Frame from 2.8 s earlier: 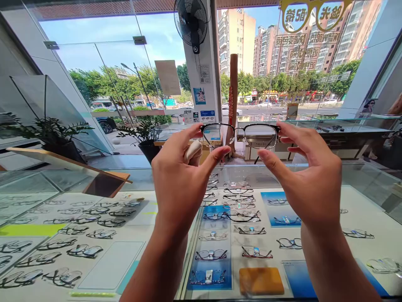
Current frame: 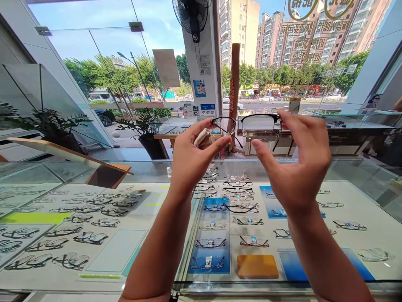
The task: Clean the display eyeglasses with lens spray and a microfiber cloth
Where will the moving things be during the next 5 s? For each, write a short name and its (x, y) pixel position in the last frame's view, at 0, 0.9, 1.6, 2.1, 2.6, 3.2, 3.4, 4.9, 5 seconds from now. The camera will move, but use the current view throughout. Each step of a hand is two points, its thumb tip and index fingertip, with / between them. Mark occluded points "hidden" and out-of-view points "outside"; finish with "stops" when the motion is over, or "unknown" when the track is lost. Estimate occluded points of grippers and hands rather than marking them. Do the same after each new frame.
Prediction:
black half-rim eyeglasses: (242, 124) (238, 122) (242, 127) (241, 126) (244, 126) (245, 126) (243, 126) (247, 132) (254, 127)
beige microfiber cloth: (202, 138) (202, 144) (204, 145) (203, 141) (210, 140) (206, 144) (203, 145) (226, 173) (206, 168)
left hand: (232, 138)/(217, 120) (232, 141)/(206, 110) (235, 139)/(208, 112) (235, 136)/(213, 118) (237, 138)/(218, 118) (242, 142)/(209, 116) (240, 144)/(204, 118) (234, 131)/(244, 157) unknown
right hand: (261, 142)/(275, 109) (281, 129)/(275, 110) (281, 124)/(271, 117) (279, 125)/(270, 120) (284, 123)/(278, 121) (288, 122)/(281, 118) (282, 122)/(275, 121) (248, 148)/(250, 146) (250, 146)/(253, 145)

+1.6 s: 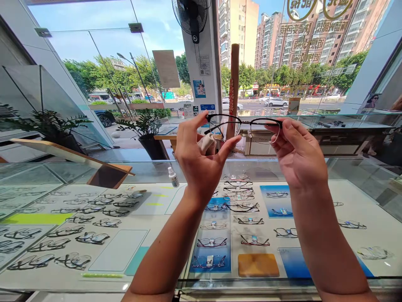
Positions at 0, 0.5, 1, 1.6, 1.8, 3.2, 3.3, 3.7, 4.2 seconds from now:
black half-rim eyeglasses: (244, 127) (243, 126) (246, 126) (247, 126) (245, 126) (249, 131) (256, 127) (204, 173) (195, 207)
beige microfiber cloth: (207, 144) (206, 141) (212, 140) (209, 144) (206, 145) (228, 172) (209, 168) (129, 148) (129, 147)
left hand: (237, 138)/(210, 113) (237, 135)/(215, 118) (239, 138)/(220, 119) (243, 141)/(212, 116) (242, 144)/(207, 119) (236, 131)/(245, 156) unknown
right hand: (282, 124)/(271, 117) (279, 125)/(271, 120) (284, 123)/(278, 121) (288, 122)/(281, 118) (283, 122)/(275, 121) (250, 147)/(251, 145) (252, 145)/(254, 144) (209, 178)/(210, 179) (202, 207)/(204, 211)

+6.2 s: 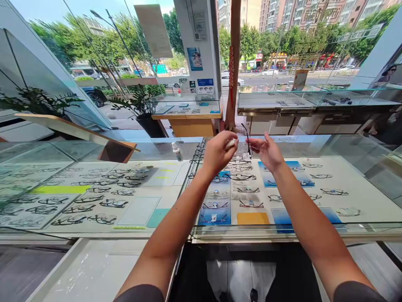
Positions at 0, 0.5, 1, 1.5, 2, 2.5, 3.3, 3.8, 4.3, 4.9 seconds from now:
thin metal-rim eyeglasses: (245, 141) (241, 155) (239, 154) (241, 154) (238, 155) (247, 147) (244, 147) (251, 146) (265, 136) (273, 135)
beige microfiber cloth: (231, 144) (229, 150) (227, 155) (227, 154) (220, 149) hidden hidden (232, 158) (222, 152) (159, 155)
small white spray bottle: (177, 152) (177, 152) (177, 152) (177, 152) (177, 152) (177, 152) (177, 152) (177, 152) (177, 152) (169, 151)
left hand: (235, 141)/(236, 141) (236, 154)/(243, 154) (242, 155)/(237, 155) (238, 153)/(237, 153) (221, 147)/(224, 144) (234, 161)/(243, 154) (240, 159)/(242, 156) (237, 156)/(237, 155) (229, 148)/(224, 137) (174, 147)/(169, 148)
right hand: (264, 130)/(247, 140) (250, 141)/(240, 153) (244, 156)/(242, 157) (245, 155)/(245, 156) (245, 157)/(248, 159) (251, 147)/(251, 150) (251, 148)/(249, 152) (256, 143)/(254, 145) (268, 136)/(269, 137) (276, 133)/(276, 134)

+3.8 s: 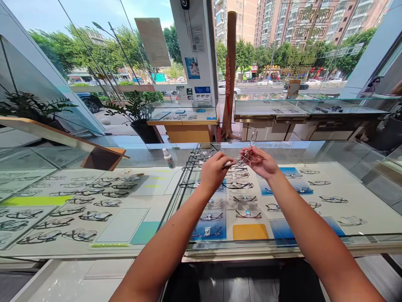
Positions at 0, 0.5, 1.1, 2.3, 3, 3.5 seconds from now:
thin metal-rim eyeglasses: (247, 151) (261, 141) (269, 140) (236, 160) (231, 161) (238, 160)
beige microfiber cloth: (227, 164) (216, 158) (150, 161) hidden hidden hidden
small white spray bottle: (168, 158) (168, 158) (160, 157) (213, 159) (217, 156) (225, 160)
left hand: (233, 162)/(233, 161) (224, 154)/(219, 142) (167, 153)/(161, 153) (204, 141)/(217, 161) (222, 152)/(221, 160) (233, 160)/(227, 163)
right hand: (253, 148)/(251, 150) (265, 141)/(266, 142) (273, 138)/(273, 139) (237, 157)/(237, 159) (230, 164)/(232, 167) (238, 155)/(237, 158)

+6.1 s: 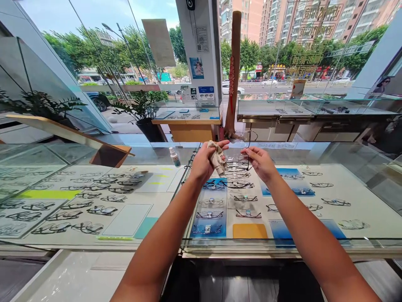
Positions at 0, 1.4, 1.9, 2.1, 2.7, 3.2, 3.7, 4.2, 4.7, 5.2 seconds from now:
thin metal-rim eyeglasses: (247, 151) (243, 158) (245, 159) (244, 159) (241, 162) (245, 159) (241, 154) (241, 154) (244, 157) (242, 159)
beige microfiber cloth: (217, 158) (232, 167) (235, 166) (236, 167) (237, 174) (239, 167) (232, 166) (232, 166) (236, 164) (228, 163)
left hand: (216, 148)/(215, 146) (231, 152)/(230, 156) (233, 153)/(233, 157) (237, 158)/(233, 155) (242, 161)/(241, 162) (248, 165)/(247, 161) (239, 157)/(240, 159) (240, 159)/(240, 157) (243, 165)/(243, 160) (222, 147)/(227, 156)
right hand: (246, 150)/(245, 152) (244, 151)/(241, 153) (244, 149)/(241, 152) (244, 150)/(242, 152) (239, 153)/(237, 156) (245, 148)/(242, 152) (239, 155)/(236, 154) (239, 154)/(236, 155) (242, 152)/(237, 152) (242, 152)/(239, 155)

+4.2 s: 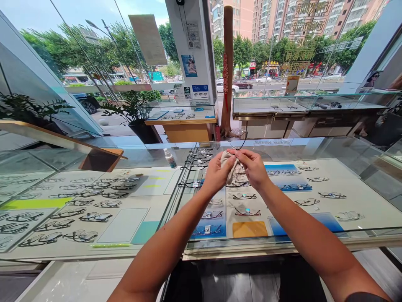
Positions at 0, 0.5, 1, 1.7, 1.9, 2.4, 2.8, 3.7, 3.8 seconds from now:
thin metal-rim eyeglasses: (237, 153) (240, 156) (239, 158) (233, 158) (229, 163) (230, 163) (234, 162) (239, 157) (234, 153)
beige microfiber cloth: (229, 165) (233, 163) (225, 162) (223, 159) (222, 160) (222, 163) (225, 160) (206, 152) (208, 155)
left hand: (236, 158)/(237, 156) (240, 164)/(240, 158) (218, 146)/(223, 155) (227, 153)/(227, 150) (230, 154)/(227, 153) (230, 155)/(227, 153) (231, 157)/(229, 151) (220, 148)/(214, 154) (223, 151)/(219, 148)
right hand: (236, 152)/(232, 153) (238, 150)/(234, 151) (239, 151)/(236, 153) (231, 160)/(232, 165) (227, 165)/(227, 169) (229, 163)/(228, 169) (232, 160)/(231, 166) (244, 149)/(244, 155) (243, 152)/(243, 159)

